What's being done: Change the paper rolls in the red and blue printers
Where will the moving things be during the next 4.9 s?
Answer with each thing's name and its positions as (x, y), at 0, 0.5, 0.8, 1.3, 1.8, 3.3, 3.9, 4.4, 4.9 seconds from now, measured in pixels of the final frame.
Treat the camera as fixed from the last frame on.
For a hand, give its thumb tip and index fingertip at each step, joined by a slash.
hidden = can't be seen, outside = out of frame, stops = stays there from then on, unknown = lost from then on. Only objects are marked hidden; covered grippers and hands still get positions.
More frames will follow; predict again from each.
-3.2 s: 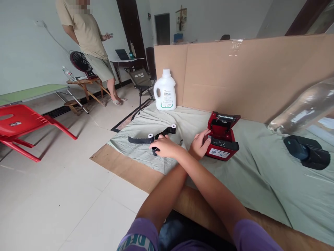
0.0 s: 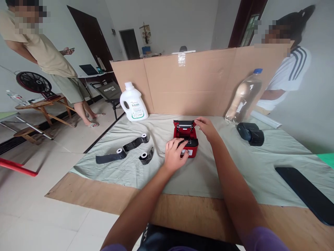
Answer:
red printer with black lid: (186, 140) (186, 140) (186, 141) (185, 141) (186, 142) (185, 141) (185, 142) (185, 142) (173, 128)
left hand: (186, 151)/(188, 142) (183, 149)/(185, 141) (180, 145)/(180, 137) (177, 143)/(179, 136) (176, 144)/(177, 136) (173, 135)/(176, 129) (174, 133)/(173, 128) (174, 137)/(176, 135) (164, 127)/(163, 121)
right hand: (195, 121)/(194, 123) (193, 137)/(191, 125) (193, 136)/(191, 128) (193, 138)/(188, 128) (194, 136)/(190, 131) (193, 138)/(190, 130) (193, 134)/(189, 131) (194, 136)/(192, 131) (176, 138)/(179, 123)

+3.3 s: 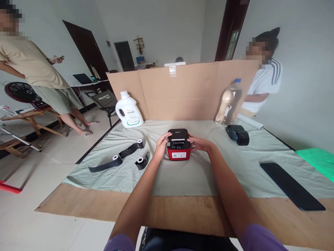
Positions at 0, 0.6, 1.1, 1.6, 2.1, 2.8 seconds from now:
red printer with black lid: (179, 144) (179, 145) (179, 146) (167, 133) (132, 128) (131, 127)
left hand: (168, 140)/(170, 134) (168, 138)/(167, 133) (169, 141)/(170, 139) (158, 133)/(158, 127) (125, 128)/(126, 125) (135, 133)/(135, 128)
right hand: (186, 141)/(183, 134) (186, 138)/(182, 135) (187, 140)/(185, 135) (170, 142)/(172, 128) (134, 133)/(136, 121) (191, 144)/(190, 139)

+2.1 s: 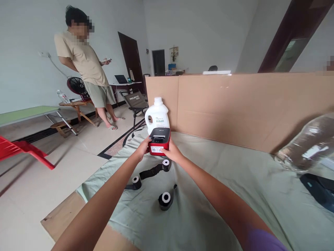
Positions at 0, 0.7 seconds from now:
left hand: (152, 140)/(153, 135) (164, 153)/(164, 146)
right hand: (160, 149)/(165, 134) (244, 193)/(240, 182)

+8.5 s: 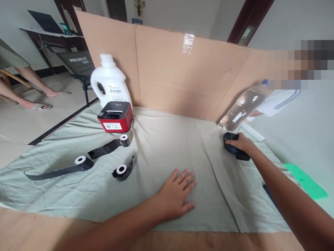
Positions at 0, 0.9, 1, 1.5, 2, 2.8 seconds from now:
dark blue printer: (236, 146) (184, 153) (185, 154) (184, 152) stops
left hand: (196, 206)/(197, 181) (203, 239)/(208, 211) (202, 233)/(206, 214) (175, 149)/(178, 144) (173, 148)/(178, 145) (173, 150)/(175, 153)
right hand: (225, 140)/(235, 136) (173, 147)/(188, 138) (179, 141)/(192, 135) (195, 143)/(191, 140) (195, 146)/(191, 140) (195, 146)/(192, 138)

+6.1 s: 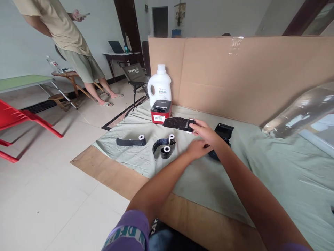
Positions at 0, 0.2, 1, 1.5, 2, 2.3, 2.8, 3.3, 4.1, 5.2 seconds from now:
dark blue printer: (221, 142) (222, 150) (228, 147) (228, 147) (228, 149) (228, 148) (228, 146) (225, 149) (223, 149) (296, 156)
black paper roll with crinkled tail: (189, 125) (217, 131) (214, 144) (214, 145) (224, 138) (222, 140) (220, 143) hidden hidden hidden
left hand: (214, 147)/(212, 147) (217, 147)/(214, 142) (219, 151)/(217, 137) (217, 150)/(215, 138) (215, 149)/(220, 138) (219, 153)/(224, 149) (219, 154)/(223, 153) (218, 156)/(222, 156) (217, 156)/(221, 157) (222, 175)/(232, 167)
right hand: (190, 124)/(187, 123) (220, 130)/(215, 127) (216, 145)/(215, 141) (215, 146)/(216, 146) (226, 137)/(225, 133) (223, 140)/(219, 138) (221, 141)/(225, 135) (226, 144)/(227, 139) (218, 145)/(223, 136) (286, 149)/(296, 145)

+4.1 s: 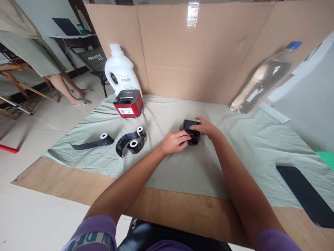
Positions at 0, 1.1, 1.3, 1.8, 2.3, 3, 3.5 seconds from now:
red printer with black lid: (128, 103) (128, 103) (128, 103) (128, 103) (132, 102) (186, 122) (185, 123)
dark blue printer: (191, 132) (254, 127) (255, 127) (259, 127) stops
left hand: (186, 140)/(191, 140) (192, 157)/(201, 148) (193, 156)/(200, 149) (133, 102)/(133, 96) (125, 99)/(126, 101) (178, 126)/(175, 115) (176, 127)/(174, 116)
right hand: (188, 129)/(194, 119) (247, 122)/(254, 117) (247, 122)/(256, 117) (156, 114)/(159, 102) (130, 110)/(140, 96) (185, 131)/(200, 115) (184, 133)/(200, 117)

